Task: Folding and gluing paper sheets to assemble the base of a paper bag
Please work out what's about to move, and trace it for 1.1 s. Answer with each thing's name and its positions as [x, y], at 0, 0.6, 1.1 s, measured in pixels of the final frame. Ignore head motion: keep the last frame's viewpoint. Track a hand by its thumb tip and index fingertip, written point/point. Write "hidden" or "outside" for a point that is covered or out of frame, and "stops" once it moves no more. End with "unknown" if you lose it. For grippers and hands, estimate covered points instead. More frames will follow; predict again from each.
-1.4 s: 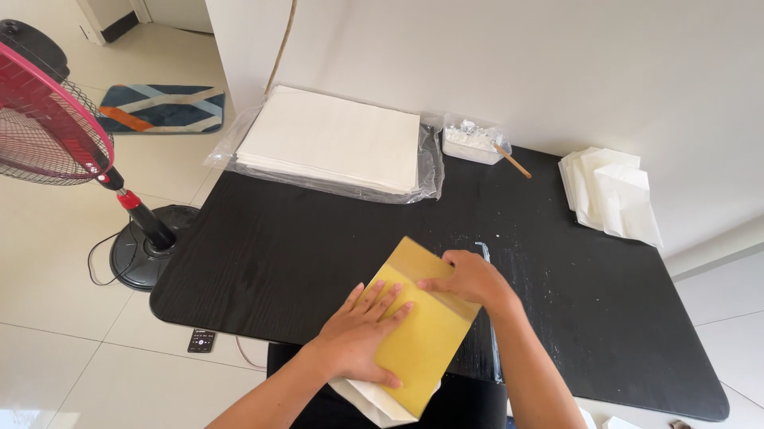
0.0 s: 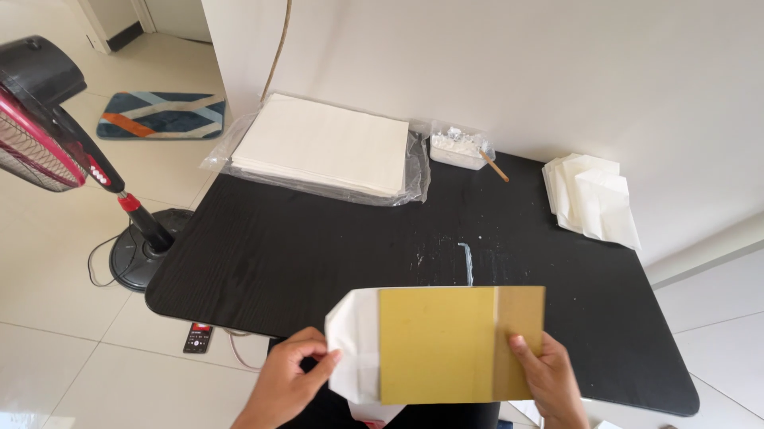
yellow cardboard template: [446, 344] [448, 315] [395, 283]
white paper bag: [358, 346] [246, 332] [353, 320]
left hand: [340, 353]/[332, 370] [182, 334]/[183, 343] [297, 309]/[293, 316]
right hand: [515, 335]/[505, 331] [494, 281]/[506, 287] [403, 216]/[410, 217]

